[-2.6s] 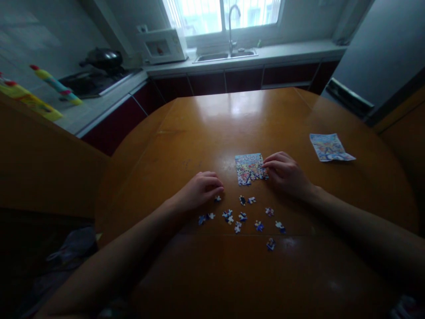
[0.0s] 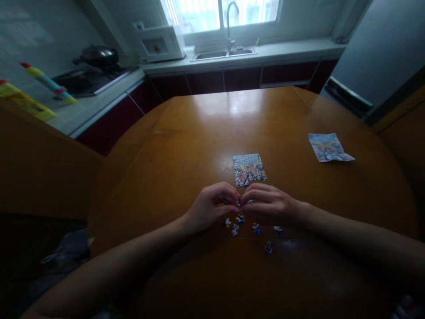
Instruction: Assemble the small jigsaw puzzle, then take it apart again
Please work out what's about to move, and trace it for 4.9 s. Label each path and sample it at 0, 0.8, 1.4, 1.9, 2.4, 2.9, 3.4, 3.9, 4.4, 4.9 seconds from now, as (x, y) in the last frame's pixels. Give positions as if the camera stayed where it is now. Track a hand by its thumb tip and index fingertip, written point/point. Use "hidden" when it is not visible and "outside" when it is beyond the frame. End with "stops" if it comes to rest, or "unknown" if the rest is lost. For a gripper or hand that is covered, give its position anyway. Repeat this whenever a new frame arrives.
blue and white puzzle piece: (239, 202) (252, 183) (251, 182) (251, 182) (251, 183) (251, 183) (251, 183) hidden hidden hidden
left hand: (242, 213)/(236, 204) (219, 180)/(224, 188) (219, 181)/(223, 191) (219, 181)/(223, 191) (219, 181)/(222, 191) (218, 180)/(222, 191) (219, 181)/(222, 190) (220, 182)/(223, 191) (241, 228)/(240, 217) (234, 219)/(238, 218)
right hand: (247, 215)/(243, 217) (255, 185)/(253, 188) (256, 185)/(253, 189) (257, 184)/(248, 188) (259, 181)/(253, 187) (260, 177)/(254, 181) (263, 175)/(256, 178) (259, 179)/(253, 185) (262, 176)/(254, 180) (265, 170)/(257, 173)

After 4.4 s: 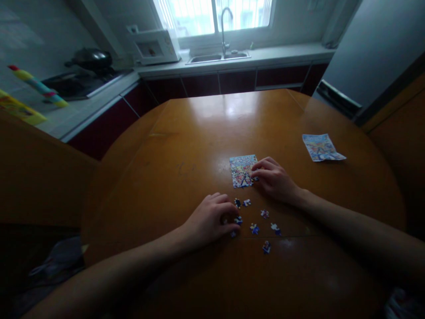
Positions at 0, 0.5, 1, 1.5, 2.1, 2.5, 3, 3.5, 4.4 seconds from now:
dark blue and white puzzle piece: (238, 220) (236, 220) (237, 209) (238, 204) (240, 202) (246, 189) (256, 182) stops
left hand: (239, 229)/(238, 218) (232, 220)/(236, 219) (233, 213)/(232, 212) (237, 209)/(235, 201) (238, 209)/(235, 205) (235, 206)/(233, 201) (221, 191)/(224, 194) (219, 189)/(224, 193) (217, 186)/(221, 190)
right hand: (259, 177)/(251, 180) (261, 171)/(254, 174) (258, 176)/(252, 177) (246, 210)/(243, 212) (246, 209)/(245, 211) (254, 195)/(251, 197) (259, 186)/(257, 188) (260, 185)/(257, 188) (263, 177)/(255, 183)

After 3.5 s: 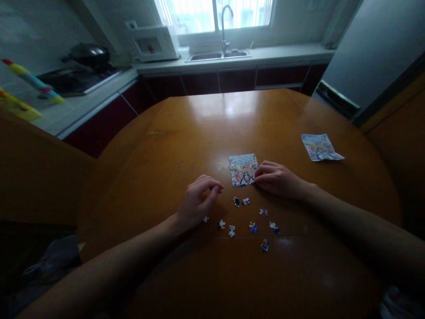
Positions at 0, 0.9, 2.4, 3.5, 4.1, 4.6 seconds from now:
right hand: (258, 184)/(255, 187) (261, 176)/(254, 182) (263, 172)/(255, 177) (261, 174)/(253, 176) (263, 171)/(256, 173) (263, 171)/(257, 174)

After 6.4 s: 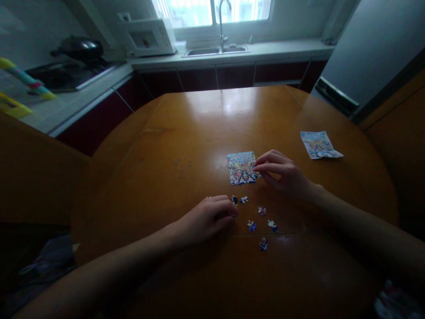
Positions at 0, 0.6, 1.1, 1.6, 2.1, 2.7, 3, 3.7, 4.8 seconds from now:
mostly white puzzle piece: (234, 216) (235, 209) (259, 174) (258, 179) (258, 179) (258, 179) (259, 180) (254, 176) (257, 175)
left hand: (231, 219)/(234, 220) (235, 214)/(236, 200) (216, 185)/(219, 180) (214, 183)/(217, 178) (213, 181)/(216, 176) (213, 182)/(216, 180) (212, 182)/(216, 181) (212, 180)/(216, 180) (214, 191)/(215, 192)
right hand: (261, 173)/(253, 175) (243, 216)/(240, 222) (264, 176)/(264, 180) (262, 182)/(260, 186) (264, 178)/(260, 186) (264, 174)/(260, 180) (261, 183)/(271, 183) (254, 178)/(263, 181) (260, 172)/(266, 177)

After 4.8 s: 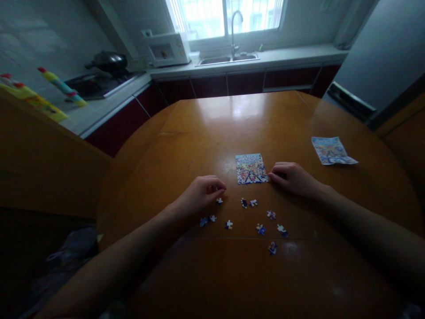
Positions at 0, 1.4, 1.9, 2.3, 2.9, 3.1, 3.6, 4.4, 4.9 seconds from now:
pinkish puzzle piece: (271, 214) hidden (270, 214) (270, 208) (267, 185) stops
right hand: (270, 176)/(275, 181) (261, 227)/(260, 228) (273, 218)/(273, 219) (276, 210)/(273, 212) (270, 187)/(270, 188) (268, 183)/(267, 184) (269, 182)/(269, 184) (269, 186)/(268, 188) (270, 182)/(267, 184)

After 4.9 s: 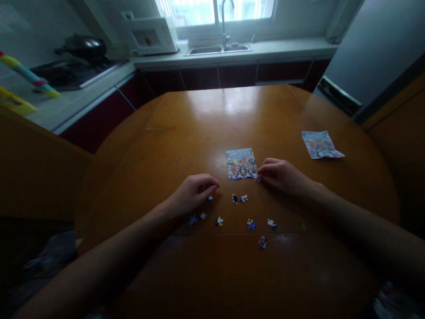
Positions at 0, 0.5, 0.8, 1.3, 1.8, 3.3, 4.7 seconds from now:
bright blue puzzle piece: (251, 224) (251, 224) (251, 224) (251, 224) (251, 224) (252, 218) (232, 180)
left hand: (217, 188)/(218, 190) (217, 187)/(218, 190) (217, 188)/(218, 190) (217, 188)/(219, 190) (218, 188)/(219, 191) (219, 189)/(221, 192) (230, 185)/(233, 185)
right hand: (261, 177)/(258, 180) (264, 178)/(257, 183) (264, 177)/(260, 182) (255, 220)/(245, 219) (254, 226)/(256, 225) (254, 220)/(257, 228) (253, 177)/(251, 179)

